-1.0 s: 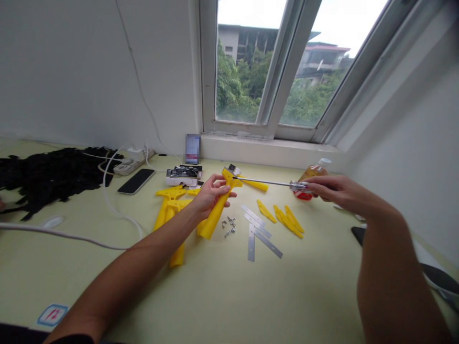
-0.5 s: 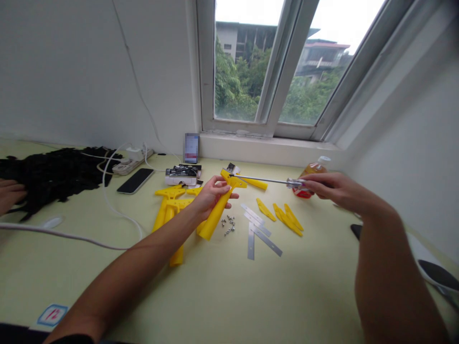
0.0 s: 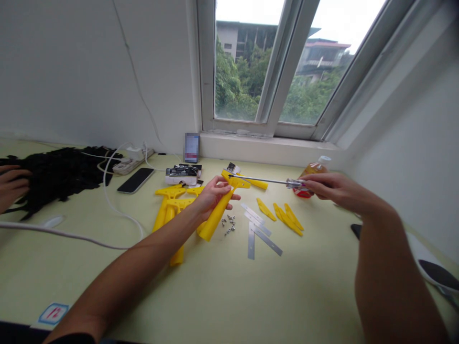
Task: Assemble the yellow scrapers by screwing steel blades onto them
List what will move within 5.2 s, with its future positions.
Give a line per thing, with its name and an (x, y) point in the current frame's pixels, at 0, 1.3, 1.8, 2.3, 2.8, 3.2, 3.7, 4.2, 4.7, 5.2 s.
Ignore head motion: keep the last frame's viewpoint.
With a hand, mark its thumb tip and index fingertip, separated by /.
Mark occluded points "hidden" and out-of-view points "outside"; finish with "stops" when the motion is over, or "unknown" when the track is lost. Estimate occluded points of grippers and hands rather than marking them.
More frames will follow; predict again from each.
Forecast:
yellow scraper: (218, 208) (218, 209) (218, 210) (217, 209) (218, 209) (219, 209) (217, 206) (211, 202) stops
purple-handled screwdriver: (285, 183) (285, 181) (285, 182) (285, 184) (287, 185) (288, 185) (285, 181) (275, 173) (272, 168) (270, 168)
left hand: (234, 188)/(228, 182) (233, 187)/(228, 182) (233, 187)/(229, 182) (232, 187)/(229, 182) (235, 187)/(230, 183) (236, 186)/(228, 183) (233, 184)/(224, 181) (225, 177)/(217, 174) (221, 174)/(215, 171) (221, 172)/(212, 169)
right hand: (304, 186)/(293, 184) (303, 184)/(293, 181) (303, 185)/(293, 181) (304, 187)/(293, 182) (308, 186)/(298, 187) (309, 182)/(312, 197) (303, 190)/(304, 183) (301, 168)/(303, 160) (297, 166)/(303, 159) (298, 165)/(302, 159)

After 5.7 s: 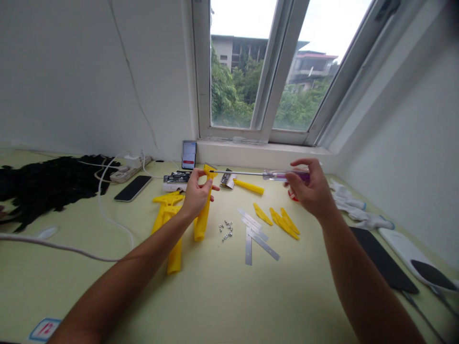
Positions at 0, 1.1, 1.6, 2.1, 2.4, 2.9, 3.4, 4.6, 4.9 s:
yellow scraper: (205, 205) (204, 205) (207, 206) (206, 206) (207, 206) (207, 206) (204, 204) (186, 179) (167, 171)
purple-handled screwdriver: (264, 174) (263, 174) (273, 173) (268, 175) (270, 176) (268, 174) (269, 170) (272, 201) (272, 201)
left hand: (217, 177)/(208, 175) (215, 176)/(207, 173) (220, 181)/(213, 178) (218, 179)/(212, 175) (219, 181)/(213, 177) (219, 181)/(213, 177) (217, 177)/(210, 173) (189, 164)/(186, 153) (168, 154)/(155, 155)
right hand: (286, 174)/(293, 166) (286, 174)/(286, 166) (295, 171)/(297, 163) (292, 174)/(294, 168) (292, 175)/(296, 162) (289, 175)/(292, 165) (288, 175)/(291, 166) (230, 193)/(226, 188) (184, 185)/(193, 178)

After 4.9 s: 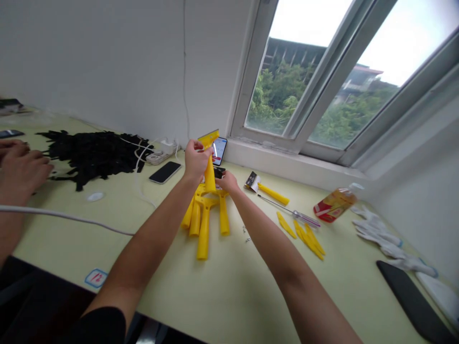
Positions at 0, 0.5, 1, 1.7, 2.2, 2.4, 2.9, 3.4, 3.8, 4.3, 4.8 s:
yellow scraper: (209, 164) (208, 163) (208, 164) (217, 166) (229, 169) (240, 174) (251, 179) (264, 203) (263, 206) (267, 213) (274, 177)
black and white card sleeve: (219, 174) (224, 172) (225, 176) (251, 192) (250, 202) (249, 201) (252, 198) (270, 189) (272, 187) (271, 185) (262, 154)
left hand: (213, 148)/(202, 147) (213, 147)/(205, 146) (209, 151)/(204, 144) (216, 153)/(207, 149) (229, 156)/(217, 153) (242, 164)/(229, 160) (254, 169)/(237, 165) (269, 188)/(252, 170) (255, 172)/(253, 159) (268, 187)/(265, 180) (258, 153)/(253, 144)
right hand: (212, 179)/(219, 175) (226, 171)/(226, 174) (229, 170)/(230, 171) (265, 189)/(266, 190) (270, 196)/(270, 194) (269, 196)/(268, 195) (261, 202)/(267, 196) (276, 193)/(282, 191) (283, 192)/(290, 189) (282, 193)/(297, 179) (287, 195)/(282, 192)

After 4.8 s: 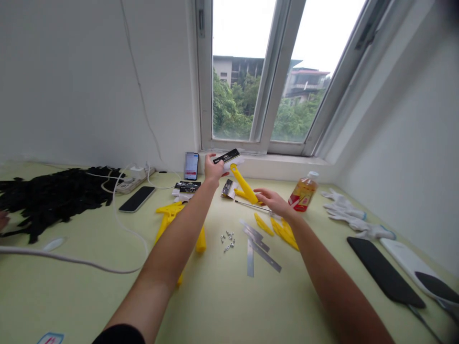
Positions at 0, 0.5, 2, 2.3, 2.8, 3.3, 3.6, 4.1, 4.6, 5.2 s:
yellow scraper: (240, 180) (250, 188) stops
black and white card sleeve: (227, 160) (232, 184) stops
yellow scraper: (201, 237) (201, 237) (201, 237) (201, 237) (200, 228) (198, 201) (180, 177) (166, 178) (174, 175) (216, 190)
left hand: (223, 160)/(217, 153) (233, 177)/(230, 177) (228, 181)/(228, 175) (214, 193)/(214, 193) (212, 221)/(206, 219) (207, 196)/(208, 190) (187, 173)/(187, 167) (178, 169)/(179, 166) (184, 165)/(186, 163) (230, 178)/(232, 175)
right hand: (257, 194)/(253, 192) (267, 196)/(268, 188) (253, 200)/(253, 193) (251, 206)/(248, 201) (251, 206)/(250, 202) (239, 204)/(235, 201) (210, 195)/(209, 190) (199, 197)/(204, 187) (251, 207)/(249, 206) (257, 219)/(252, 209)

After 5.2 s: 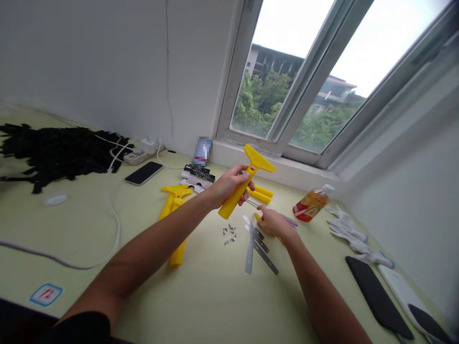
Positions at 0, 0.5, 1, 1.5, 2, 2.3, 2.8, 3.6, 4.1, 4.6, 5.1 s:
yellow scraper: (241, 185) (234, 182) (235, 184) (237, 187) (256, 211) (260, 216) (247, 231) (243, 226) (230, 208) (222, 203) (226, 208)
steel blade: hidden hidden hidden (252, 219) (296, 205) (295, 206) (280, 213) (272, 211) (254, 185) (238, 177) (243, 184)
left hand: (252, 175)/(252, 173) (246, 172)/(245, 169) (247, 175)/(246, 173) (250, 179)/(249, 175) (274, 213)/(272, 210) (277, 216)/(278, 213) (285, 218)/(273, 220) (279, 213)/(265, 221) (258, 186)/(249, 195) (242, 176)/(237, 185) (246, 183)/(242, 191)
right hand: (259, 221)/(256, 210) (260, 217)/(256, 213) (251, 225)/(248, 215) (253, 222)/(247, 210) (295, 201)/(300, 178) (293, 201)/(297, 178) (279, 209)/(279, 184) (274, 207)/(272, 190) (269, 201)/(266, 197) (237, 228)/(228, 230) (263, 208)/(266, 209)

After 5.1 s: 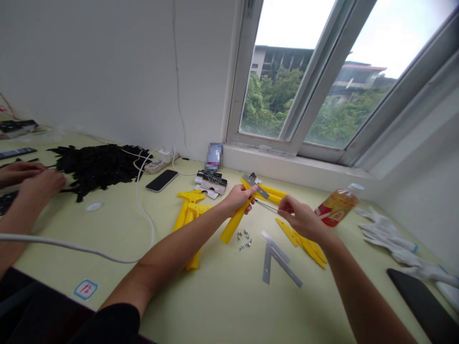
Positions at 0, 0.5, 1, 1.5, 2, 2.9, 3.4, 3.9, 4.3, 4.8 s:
yellow scraper: (239, 211) (236, 210) (235, 209) (234, 208) (213, 184) (215, 186) (215, 188) (194, 176) (194, 175) (201, 177)
steel blade: (255, 185) (253, 182) (253, 182) (251, 180) (221, 151) (228, 155) (231, 160) (204, 148) (201, 147) (212, 149)
left hand: (259, 185)/(255, 193) (257, 180)/(250, 189) (255, 182)/(251, 189) (255, 180)/(250, 187) (227, 152)/(223, 161) (234, 155)/(228, 163) (236, 162)/(230, 168) (207, 149)/(205, 155) (205, 146)/(203, 153) (215, 150)/(213, 157)
right hand: (279, 211)/(282, 211) (259, 225)/(258, 226) (264, 221)/(261, 222) (266, 230)/(264, 226) (217, 232)/(214, 214) (268, 214)/(264, 208) (268, 235)/(262, 223) (256, 218)/(251, 218) (269, 213)/(264, 212) (286, 229)/(281, 222)

